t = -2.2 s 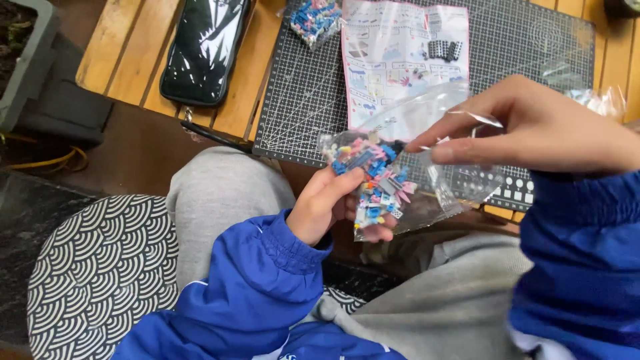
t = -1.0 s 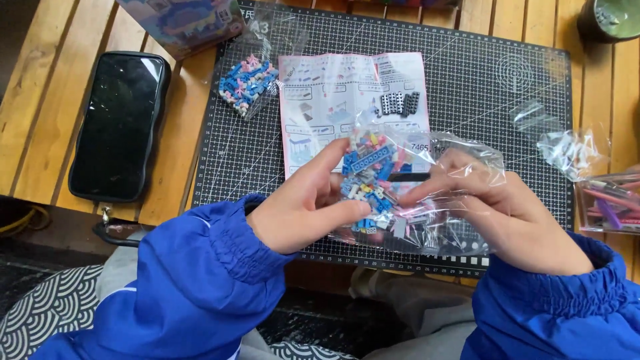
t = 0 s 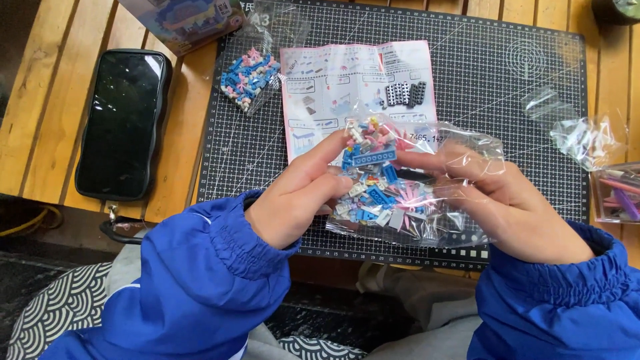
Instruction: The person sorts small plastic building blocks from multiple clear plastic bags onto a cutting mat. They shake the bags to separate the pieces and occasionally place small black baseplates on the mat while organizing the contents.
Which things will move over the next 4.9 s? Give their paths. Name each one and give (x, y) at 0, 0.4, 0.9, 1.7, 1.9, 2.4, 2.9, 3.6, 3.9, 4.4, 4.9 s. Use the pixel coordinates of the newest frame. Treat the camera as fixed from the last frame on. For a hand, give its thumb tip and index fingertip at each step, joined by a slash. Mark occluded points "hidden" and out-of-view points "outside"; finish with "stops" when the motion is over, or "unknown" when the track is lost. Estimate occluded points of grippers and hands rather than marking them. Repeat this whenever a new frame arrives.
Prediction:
large clear bag of mixed building blocks: (408, 182) (409, 181) (411, 181) (412, 183) (412, 183) (413, 172) (410, 175) (405, 170) stops
left hand: (345, 179)/(351, 129) (342, 178)/(358, 136) (347, 182)/(368, 121) (342, 192)/(369, 100) (346, 193)/(366, 104) (353, 193)/(362, 108) (364, 194)/(363, 111) (364, 193)/(359, 111) (369, 205)/(357, 112) (370, 198)/(360, 115) (365, 188)/(361, 109)
right hand: (437, 185)/(399, 156) (437, 185)/(403, 180) (446, 185)/(408, 173) (442, 183)/(404, 172) (449, 178)/(407, 182) (450, 177)/(426, 183) (439, 177)/(409, 169) (434, 179)/(408, 176) (433, 182)/(415, 186) (436, 181)/(407, 176) (431, 179)/(404, 154)

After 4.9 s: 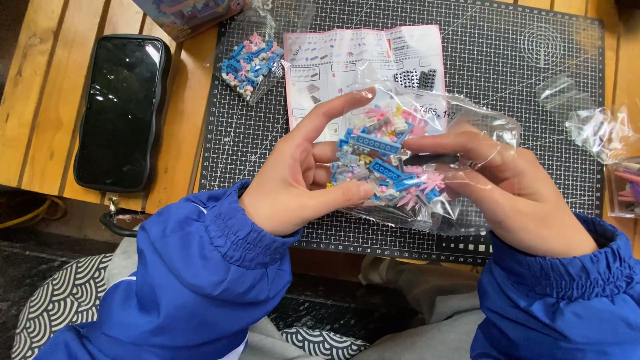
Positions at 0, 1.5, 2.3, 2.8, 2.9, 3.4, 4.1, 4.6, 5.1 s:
large clear bag of mixed building blocks: (412, 162) (412, 160) (405, 167) (402, 173) (402, 173) (405, 176) stops
small black building plate: hidden (448, 130) (440, 136) (433, 141) (433, 141) (434, 141) (439, 143) (439, 144) (435, 151)
left hand: (370, 183)/(366, 99) (372, 186)/(371, 99) (352, 167)/(374, 107) (357, 168)/(374, 120) (357, 165)/(372, 118) (342, 145)/(379, 118) (344, 154)/(381, 125) (343, 183)/(381, 124) (342, 186)/(378, 122)
right hand: (440, 173)/(411, 147) (456, 138)/(457, 124) (451, 142)/(451, 128) (444, 150)/(444, 135) (444, 150)/(445, 135) (445, 149)/(444, 136) (447, 150)/(448, 139) (447, 152)/(449, 139) (450, 151)/(444, 145)

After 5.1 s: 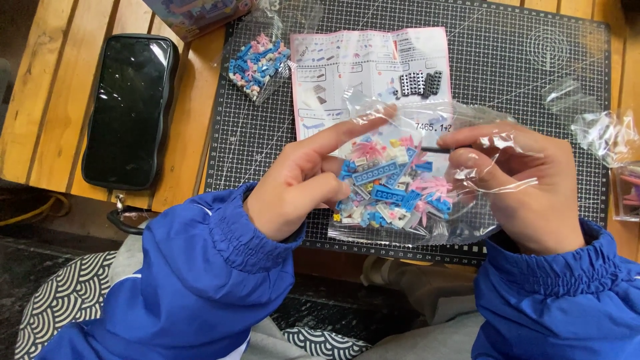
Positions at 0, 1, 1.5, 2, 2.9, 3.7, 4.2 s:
large clear bag of mixed building blocks: (410, 177) (359, 112) (345, 104) (348, 111) (411, 147) (406, 148) (403, 146)
small black building plate: (439, 150) (497, 99) (489, 93) (473, 92) stops
left hand: (346, 184)/(383, 120) (287, 132)/(315, 76) (279, 121)/(302, 74) (283, 124)/(299, 68) (350, 166)/(353, 237) (353, 154)/(360, 224) (350, 153)/(370, 226)
right hand: (454, 150)/(447, 144) (508, 108)/(518, 82) (508, 96)/(511, 92) (555, 83)/(582, 42) (488, 117)/(488, 136) (476, 120)/(471, 136) (485, 115)/(474, 131)

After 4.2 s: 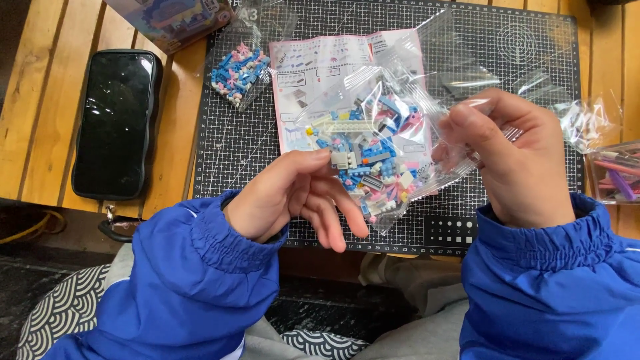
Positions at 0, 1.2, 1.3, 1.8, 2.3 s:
large clear bag of mixed building blocks: (380, 142) (407, 142) (407, 141) (439, 127) (464, 115)
small clear bag of blue, pink and white blocks: (243, 67) (235, 59) (230, 52) (221, 49) (267, 54)
left hand: (327, 151)/(352, 220) (243, 94)/(213, 53) (236, 92)/(211, 56) (228, 96)/(208, 58) (220, 114)/(248, 56)
right hand: (453, 108)/(445, 124) (457, 119)/(456, 128) (457, 119)/(456, 129) (495, 110)/(494, 115) (513, 101)/(513, 106)

